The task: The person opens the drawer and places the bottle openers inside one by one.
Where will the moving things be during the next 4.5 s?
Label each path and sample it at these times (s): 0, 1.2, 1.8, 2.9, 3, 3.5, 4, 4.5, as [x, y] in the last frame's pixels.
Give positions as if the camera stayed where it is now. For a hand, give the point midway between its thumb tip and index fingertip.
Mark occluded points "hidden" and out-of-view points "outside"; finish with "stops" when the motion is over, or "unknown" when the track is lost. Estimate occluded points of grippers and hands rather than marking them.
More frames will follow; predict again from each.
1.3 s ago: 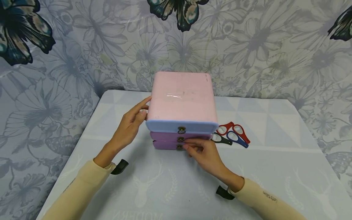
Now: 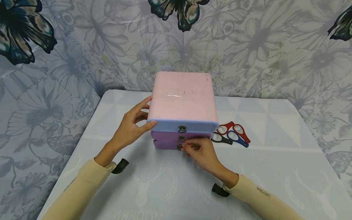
purple middle drawer: [176, 137] [180, 145] [181, 150] [182, 153] stops
right hand: [182, 147] [179, 167] [180, 179] [182, 186] [182, 186] [192, 191] [213, 178] [229, 150]

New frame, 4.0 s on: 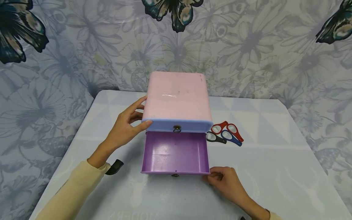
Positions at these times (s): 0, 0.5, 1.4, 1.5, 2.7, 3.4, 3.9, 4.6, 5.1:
red bottle opener: [235, 132] [235, 132] [235, 132] [235, 132] [235, 130] [237, 127] [229, 129] [224, 140] [208, 147]
right hand: [204, 179] [221, 151] [237, 136] [237, 136] [240, 135] [240, 133] [234, 136] [231, 148] [216, 154]

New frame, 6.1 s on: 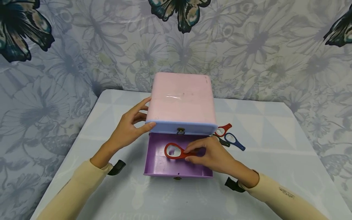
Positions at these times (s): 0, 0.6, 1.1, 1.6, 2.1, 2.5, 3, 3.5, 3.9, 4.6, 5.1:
red bottle opener: [179, 152] [168, 154] stops
right hand: [184, 158] [173, 158] [171, 157] [170, 159] [179, 159] [188, 157] [202, 155] [214, 146] [227, 140] [238, 141] [237, 143]

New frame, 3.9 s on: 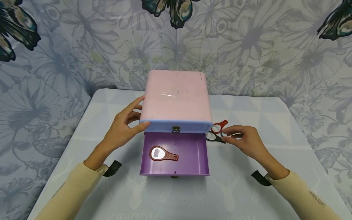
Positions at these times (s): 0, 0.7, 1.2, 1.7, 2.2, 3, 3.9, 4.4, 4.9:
blue bottle opener: [230, 137] [230, 137] [230, 136] [230, 136] [230, 136] [225, 133] [214, 143] [203, 145] [191, 149]
right hand: [223, 137] [234, 138] [233, 139] [232, 141] [232, 140] [228, 140] [219, 151] [208, 151] [195, 157]

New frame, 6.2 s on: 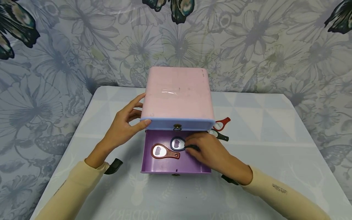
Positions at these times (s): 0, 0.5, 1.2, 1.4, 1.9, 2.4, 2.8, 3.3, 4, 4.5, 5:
purple middle drawer: [177, 152] [177, 152] [177, 152] [177, 152] [177, 152] [177, 152] [176, 152] [177, 150] [176, 144] [176, 140] [176, 137]
right hand: [185, 149] [188, 153] [180, 201] [177, 204] [177, 195] [178, 187] [176, 187] [175, 184] [174, 166] [175, 157] [175, 150]

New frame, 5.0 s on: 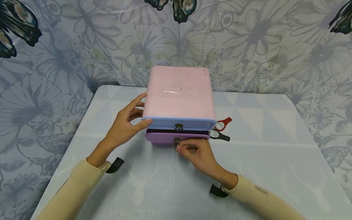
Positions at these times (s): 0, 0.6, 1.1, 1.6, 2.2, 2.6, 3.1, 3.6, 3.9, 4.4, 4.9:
purple bottom drawer: hidden [174, 142] [174, 142] [174, 142] [175, 142] [175, 142] [174, 143] [177, 148] [177, 151] [177, 155] [178, 159]
right hand: [176, 150] [178, 144] [178, 146] [180, 152] [179, 151] [178, 150] [179, 152] [181, 163] [180, 169] [179, 180] [180, 190]

